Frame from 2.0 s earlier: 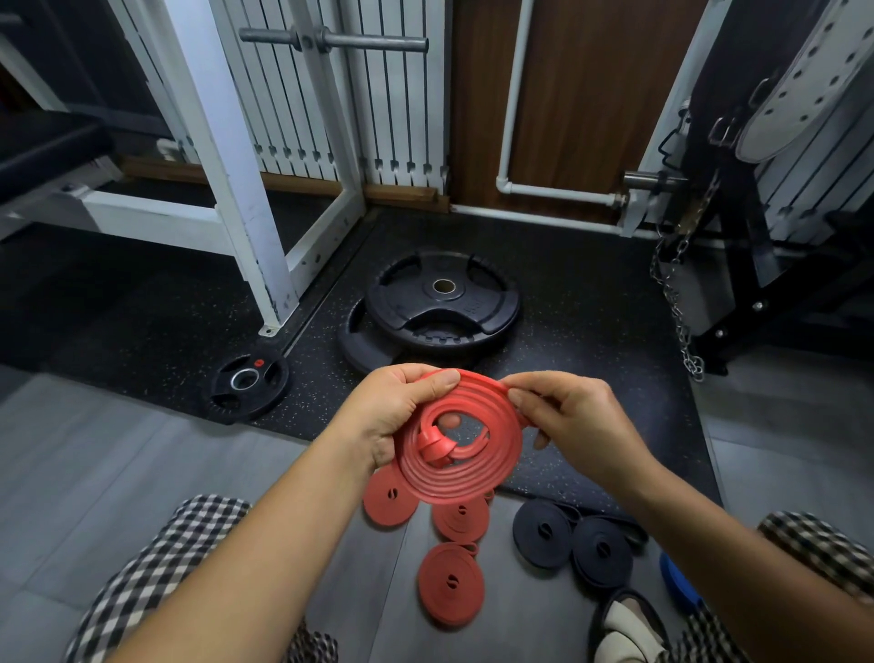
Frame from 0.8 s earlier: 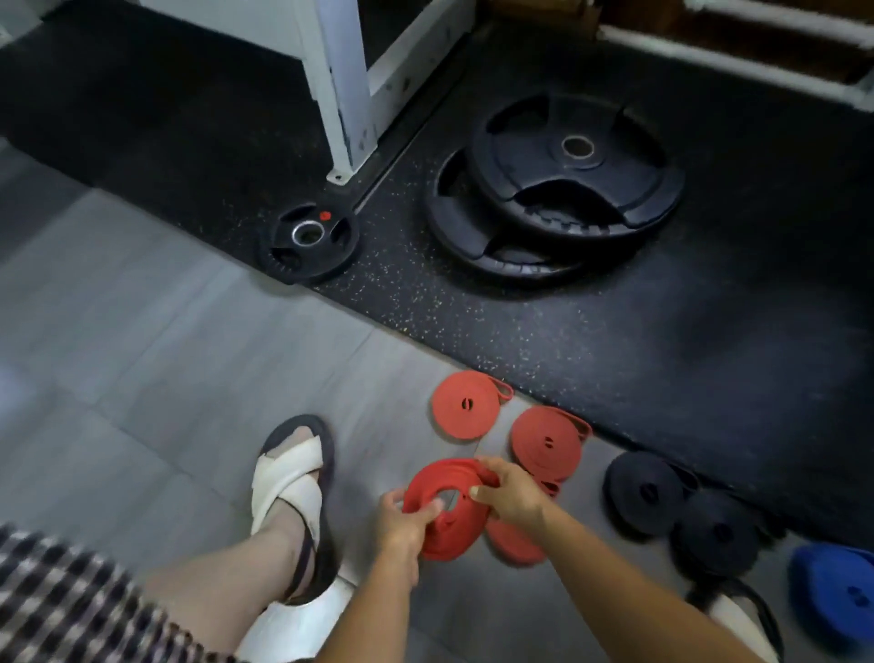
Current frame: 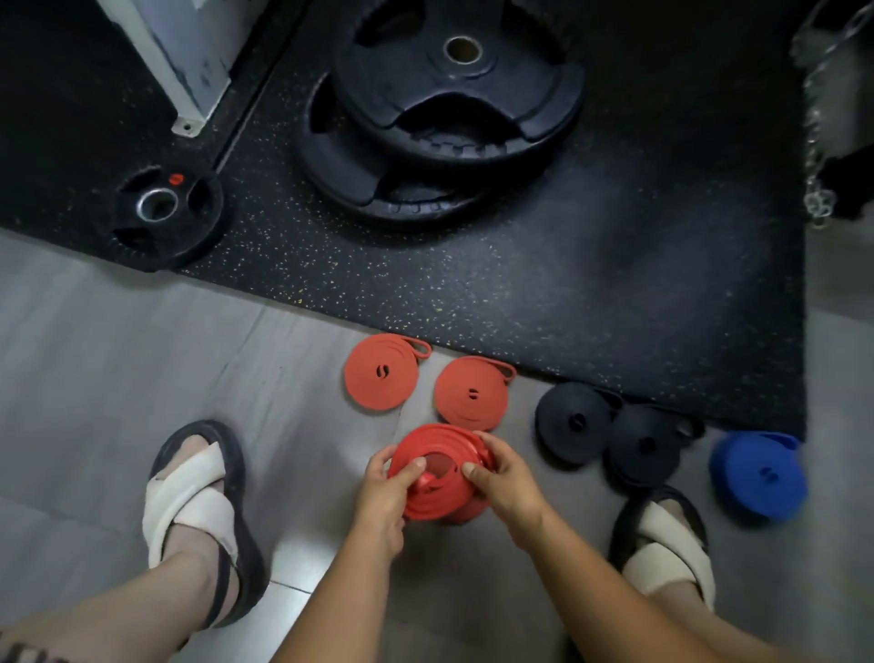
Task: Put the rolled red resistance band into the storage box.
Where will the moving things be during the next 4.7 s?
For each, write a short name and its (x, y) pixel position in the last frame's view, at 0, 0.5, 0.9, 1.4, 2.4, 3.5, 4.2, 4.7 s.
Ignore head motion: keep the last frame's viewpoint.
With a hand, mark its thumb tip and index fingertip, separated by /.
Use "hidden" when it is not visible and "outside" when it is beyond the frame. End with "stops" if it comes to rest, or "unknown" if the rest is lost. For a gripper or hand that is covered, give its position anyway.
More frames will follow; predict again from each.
rolled red resistance band: (440, 472) (683, 355) (722, 344) hidden hidden hidden hidden hidden
left hand: (425, 463)/(403, 444) (695, 361)/(648, 286) (749, 346)/(659, 262) outside unknown
right hand: (464, 474)/(466, 441) (795, 400)/(782, 316) (771, 395)/(761, 328) outside unknown

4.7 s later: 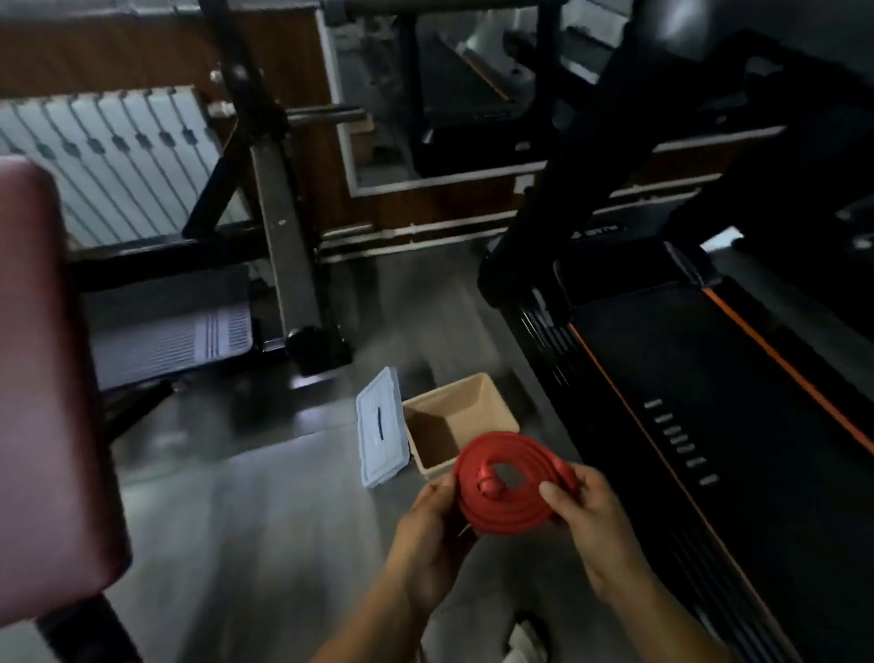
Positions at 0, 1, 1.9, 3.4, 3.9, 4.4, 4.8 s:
rolled red resistance band: (508, 481) (476, 399) (464, 420) stops
left hand: (460, 477)/(475, 475) (461, 412)/(461, 409) (457, 432)/(450, 432) (466, 429)/(449, 423) (464, 414)/(452, 410) (460, 464)/(439, 455) outside
right hand: (537, 486)/(544, 469) (485, 393)/(485, 383) (473, 420)/(474, 407) (475, 421)/(475, 402) (496, 406)/(493, 398) (522, 402)/(511, 396) (471, 489)/(459, 489)

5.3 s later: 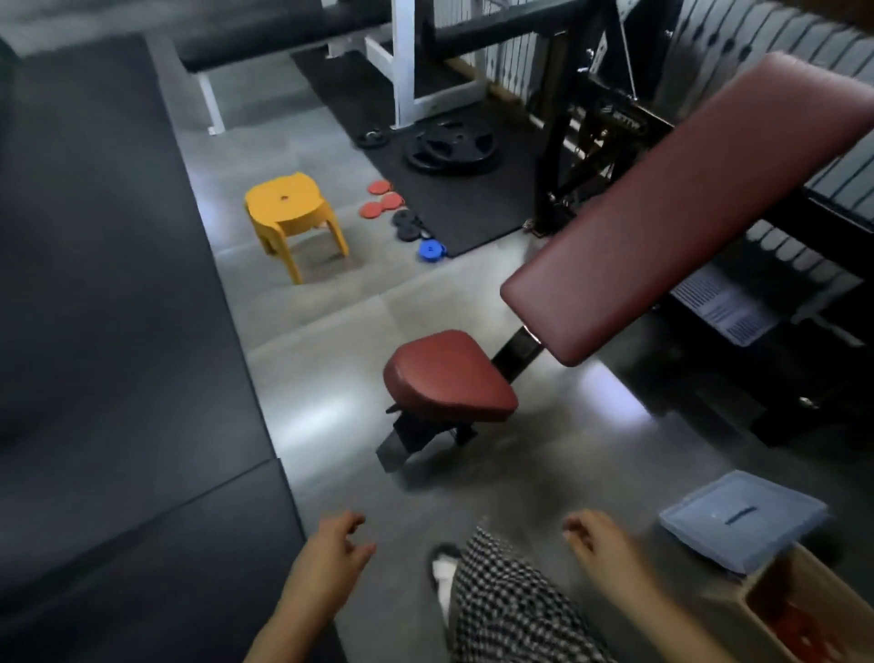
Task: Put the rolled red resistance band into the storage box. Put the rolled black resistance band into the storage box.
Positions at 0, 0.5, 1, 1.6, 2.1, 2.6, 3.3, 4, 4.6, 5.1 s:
left hand: (374, 532)/(366, 507) (159, 343)/(163, 343) (248, 164)/(256, 155) (297, 117)/(298, 121) (356, 112)/(358, 117) (393, 175)/(395, 178) (405, 232)/(401, 229) stops
right hand: (567, 545)/(554, 538) (310, 257)/(312, 259) (347, 218)/(351, 220) (374, 118)/(374, 126) (395, 143)/(394, 148) (417, 186)/(419, 191) (420, 236)/(429, 228) (416, 236)/(425, 235) (416, 230)/(427, 232) (422, 229)/(424, 236)

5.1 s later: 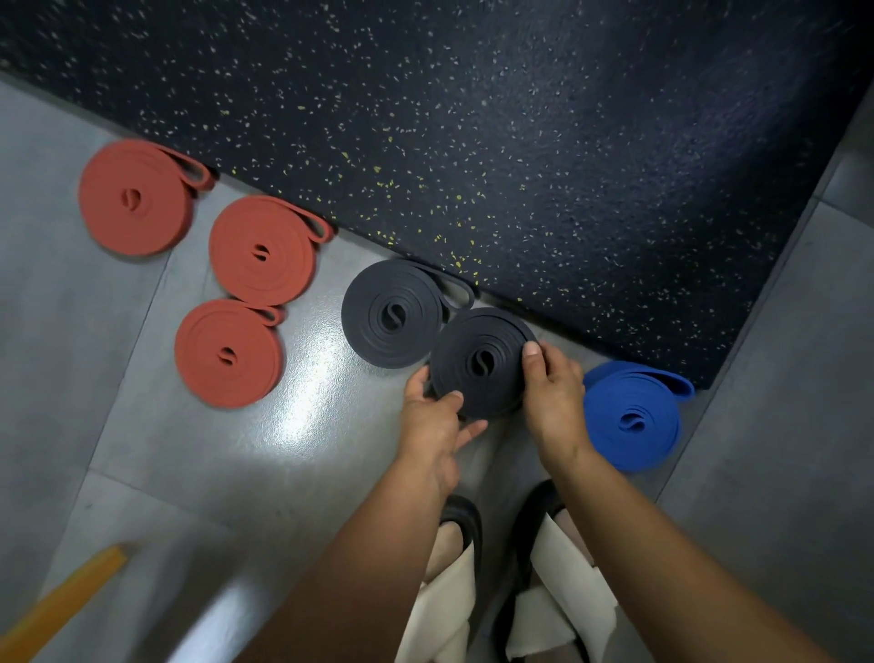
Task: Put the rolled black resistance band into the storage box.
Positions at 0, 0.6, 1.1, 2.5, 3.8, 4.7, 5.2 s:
rolled black resistance band: (482, 362) (499, 376) (508, 374) (603, 388) hidden hidden hidden
rolled black resistance band: (392, 314) (392, 314) (395, 309) (410, 396) hidden hidden hidden
left hand: (457, 391)/(439, 356) (386, 362)/(331, 350) (434, 361)/(421, 251) (477, 434)/(440, 306) unknown
right hand: (528, 342)/(524, 335) (534, 360)/(537, 341) (546, 357)/(548, 336) (684, 377)/(680, 342) unknown

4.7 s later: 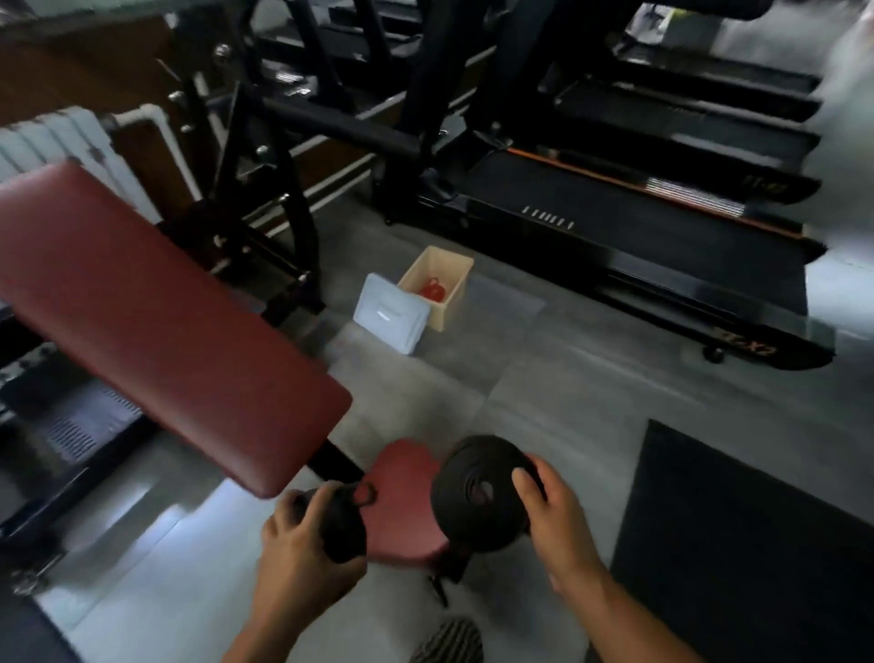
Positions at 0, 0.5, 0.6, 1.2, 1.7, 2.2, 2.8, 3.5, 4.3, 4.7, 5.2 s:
rolled black resistance band: (483, 492) (658, 296) (662, 268) (564, 176) (518, 140) (476, 153) (461, 172) (441, 237) (419, 296) stops
rolled black resistance band: (332, 525) (565, 334) (580, 316) (522, 201) (488, 174) (463, 171) (447, 184) (446, 245) (435, 276) (430, 287) (429, 289)
left hand: (361, 561)/(343, 483) (584, 358)/(547, 319) (597, 340)/(559, 301) (536, 220)/(508, 198) (498, 184)/(468, 175) (476, 173)/(448, 183) (461, 191)/(434, 191) (455, 247)/(433, 253) (443, 278)/(424, 277) (439, 288)/(418, 291) (440, 290)/(419, 295)
right hand: (513, 468)/(513, 453) (654, 302)/(642, 308) (656, 278)/(643, 286) (564, 192)/(560, 200) (518, 154)/(513, 162) (476, 166)/(474, 175) (464, 182)/(466, 189) (442, 245)/(438, 248) (419, 303)/(416, 305) (423, 304)/(419, 304) (421, 300)/(413, 297)

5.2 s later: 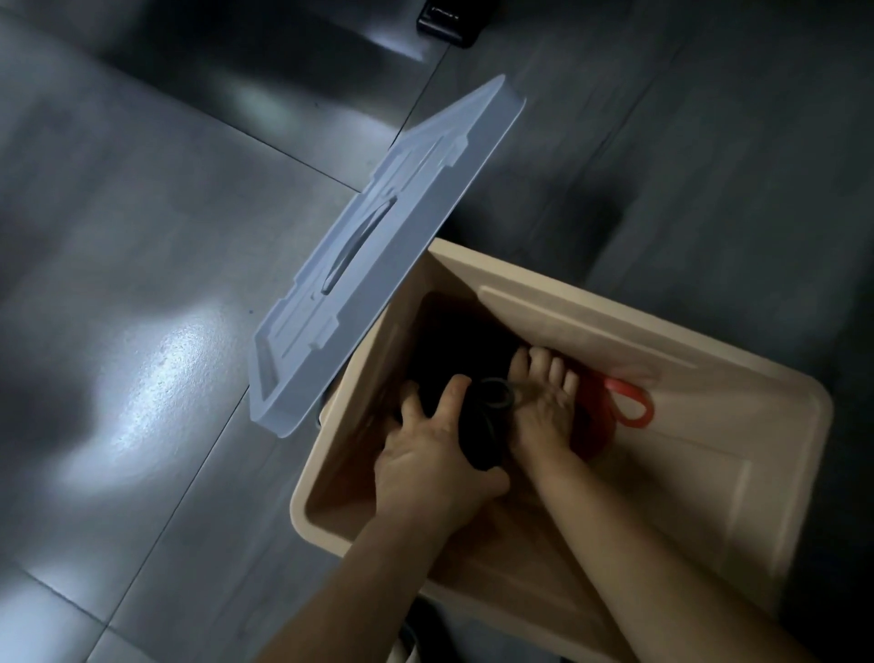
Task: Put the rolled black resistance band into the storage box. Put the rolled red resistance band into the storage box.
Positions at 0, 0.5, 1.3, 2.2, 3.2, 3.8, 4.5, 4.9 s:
rolled black resistance band: (464, 420) (482, 372) (470, 376) (452, 371) (452, 371) hidden hidden hidden
left hand: (501, 469)/(469, 362) (519, 387)/(496, 327) (468, 401)/(458, 389) unknown
right hand: (506, 369)/(526, 334) (511, 391)/(508, 387) (501, 397)/(524, 341) unknown

